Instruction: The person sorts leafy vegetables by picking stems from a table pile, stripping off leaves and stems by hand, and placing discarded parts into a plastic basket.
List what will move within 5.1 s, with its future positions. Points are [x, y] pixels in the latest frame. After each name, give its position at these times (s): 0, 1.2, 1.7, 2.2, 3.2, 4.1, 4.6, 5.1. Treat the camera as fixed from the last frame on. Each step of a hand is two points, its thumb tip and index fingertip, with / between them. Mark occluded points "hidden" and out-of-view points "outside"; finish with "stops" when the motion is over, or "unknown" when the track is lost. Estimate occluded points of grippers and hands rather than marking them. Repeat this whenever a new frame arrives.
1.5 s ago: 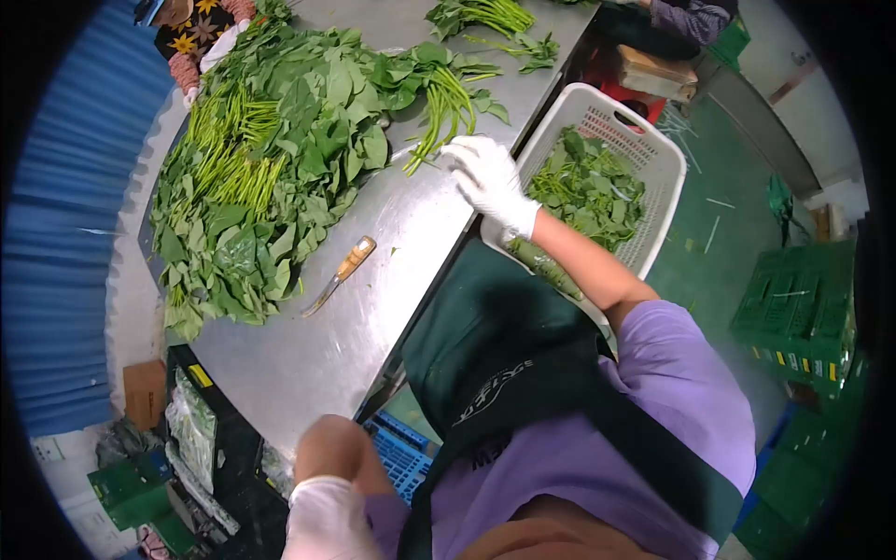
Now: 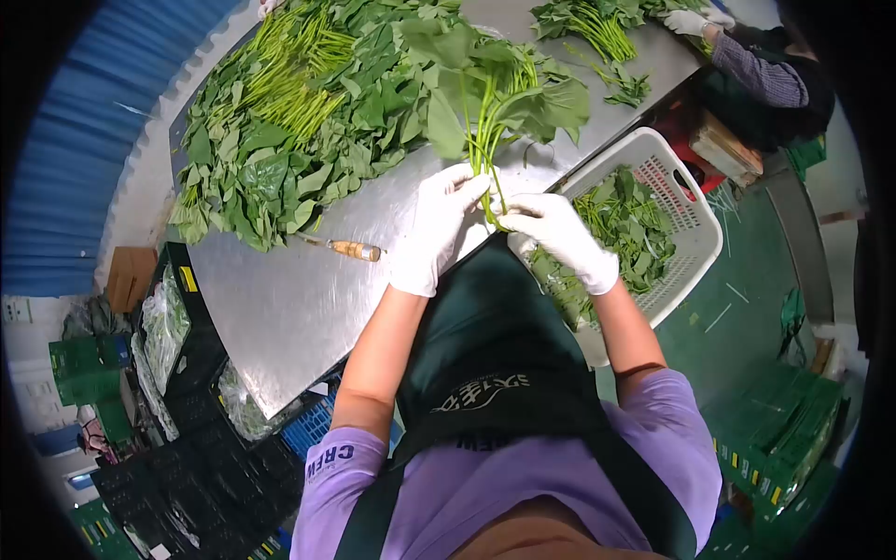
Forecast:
bunch of leafy green stems: [487, 123] [448, 133] [451, 150] [469, 162] [341, 197] [484, 126] [421, 161] [284, 223]
left hand: [485, 177]/[495, 171] [507, 199]/[501, 194] [483, 208]/[490, 196] [504, 225]/[511, 213] [370, 189]/[379, 174] [482, 186]/[491, 179] [454, 195]/[446, 182] [329, 212]/[325, 209]
right hand: [511, 218]/[504, 212] [540, 216]/[539, 213] [642, 181]/[614, 178] [520, 213]/[514, 206] [629, 94]/[607, 83] [492, 231]/[477, 229] [649, 168]/[636, 165] [482, 133]/[513, 147]

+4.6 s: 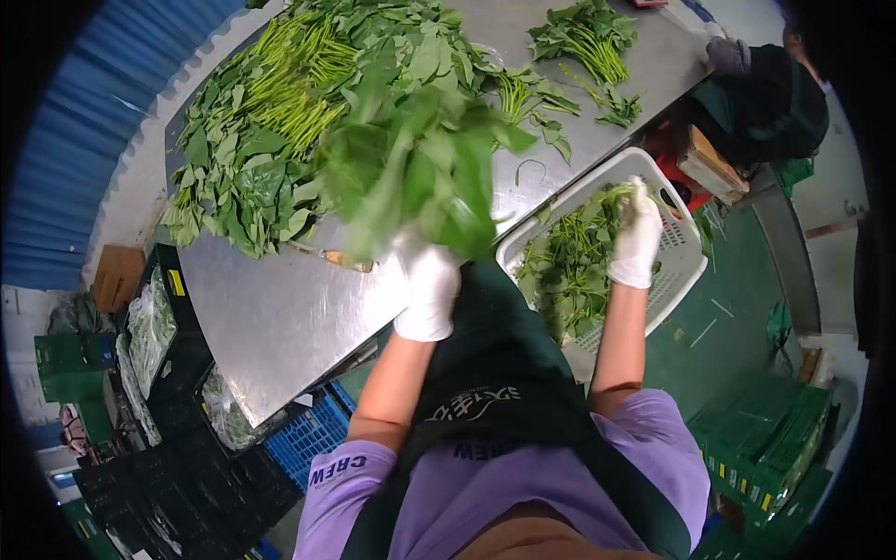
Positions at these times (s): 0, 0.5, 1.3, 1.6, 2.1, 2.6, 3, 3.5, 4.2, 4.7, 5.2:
bunch of leafy green stems: [416, 175] [282, 226] [331, 175] [351, 170] [344, 170] [281, 181] [360, 228] [374, 199] [479, 168] [440, 143] [334, 181]
leafy green stem: [512, 98] [512, 98] [378, 105] [384, 120] hidden hidden hidden hidden hidden hidden hidden
thin branching leafy stem: hidden hidden [508, 114] [508, 114] [508, 114] [508, 114] [513, 104] [529, 110] hidden hidden hidden
left hand: [451, 209]/[444, 196] [331, 219]/[326, 216] [389, 171]/[388, 154] [414, 188]/[411, 177] [381, 185]/[382, 181] [326, 197]/[332, 180] [406, 240]/[421, 234] [429, 220]/[435, 207] [525, 214]/[521, 205] [485, 192]/[485, 179] [381, 231]/[378, 217]
right hand: [638, 187]/[625, 184] [477, 150]/[506, 164] [464, 203]/[473, 199] [446, 235]/[438, 224] [519, 198]/[511, 194] [524, 197]/[516, 189] [472, 136]/[496, 154] [511, 201]/[505, 191] [536, 240]/[529, 235] [581, 223]/[539, 244] [567, 74]/[564, 72]

